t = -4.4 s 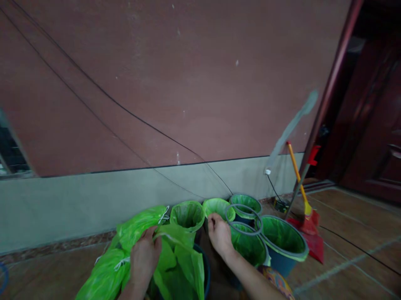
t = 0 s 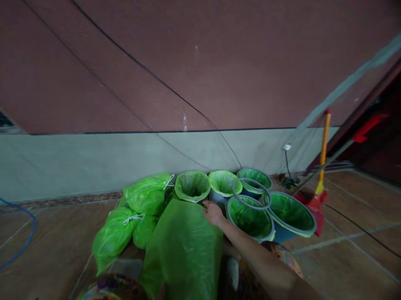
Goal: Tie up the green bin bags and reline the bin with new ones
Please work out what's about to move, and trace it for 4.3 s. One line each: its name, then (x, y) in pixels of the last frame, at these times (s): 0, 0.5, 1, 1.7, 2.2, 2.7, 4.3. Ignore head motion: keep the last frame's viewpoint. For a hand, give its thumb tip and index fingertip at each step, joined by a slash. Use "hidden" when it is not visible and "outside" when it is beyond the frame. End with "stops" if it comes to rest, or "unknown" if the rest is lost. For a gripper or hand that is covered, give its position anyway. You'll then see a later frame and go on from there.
new green bin bag: (183, 250) (182, 248) (183, 236) (178, 239) (177, 230) (164, 239) (189, 241)
right hand: (203, 210)/(202, 204) (198, 211)/(197, 211) (219, 193)/(216, 185) (247, 212)/(235, 194) (249, 201)/(245, 200) (233, 193)/(228, 199) (200, 235)/(199, 238)

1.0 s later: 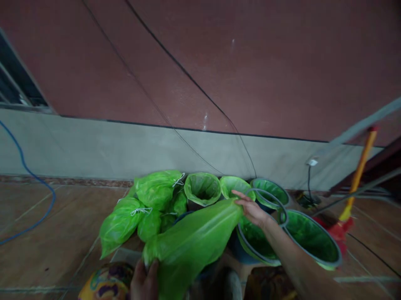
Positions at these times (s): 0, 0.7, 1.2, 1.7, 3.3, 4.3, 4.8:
new green bin bag: (191, 242) (193, 249) (194, 240) (177, 245) (194, 246) (196, 244) (193, 239)
left hand: (156, 262)/(155, 256) (139, 245)/(141, 220) (125, 228)/(124, 223) (121, 208)/(122, 207) (191, 227)/(188, 224) (184, 242)/(185, 240) (180, 235)/(177, 234)
right hand: (235, 202)/(231, 192) (272, 233)/(258, 209) (277, 220)/(269, 218) (254, 207)/(246, 211) (206, 241)/(205, 244) (214, 262)/(210, 259) (204, 247)/(208, 227)

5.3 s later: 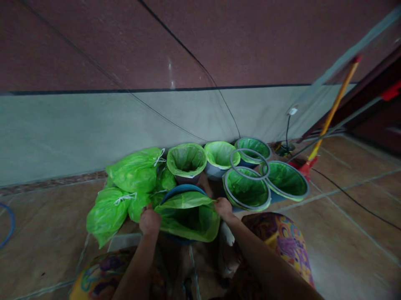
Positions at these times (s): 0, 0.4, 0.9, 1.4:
left hand: (153, 214)/(152, 206) (171, 202)/(172, 198) (172, 193)/(171, 194) (172, 197)/(170, 199)
right hand: (217, 203)/(215, 203) (192, 196)/(189, 196) (194, 186)/(194, 185) (194, 185)/(193, 187)

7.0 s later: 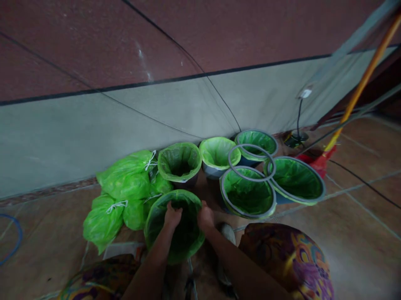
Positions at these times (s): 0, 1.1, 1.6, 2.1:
new green bin bag: (177, 225) (182, 219) (190, 218) (191, 219)
left hand: (180, 209)/(171, 202) (194, 208)/(195, 206) (189, 198)/(187, 200) (187, 206)/(187, 210)
right hand: (202, 212)/(199, 205) (209, 210)/(209, 202) (214, 192)/(216, 188) (207, 198)/(207, 189)

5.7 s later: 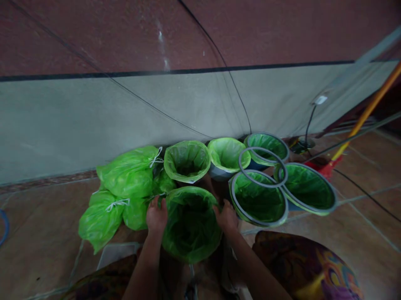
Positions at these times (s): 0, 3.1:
grey bin rim ring: (263, 167) (192, 217)
left hand: (163, 200)/(159, 196) (161, 211)/(164, 211)
right hand: (216, 205)/(224, 201) (222, 217)/(221, 212)

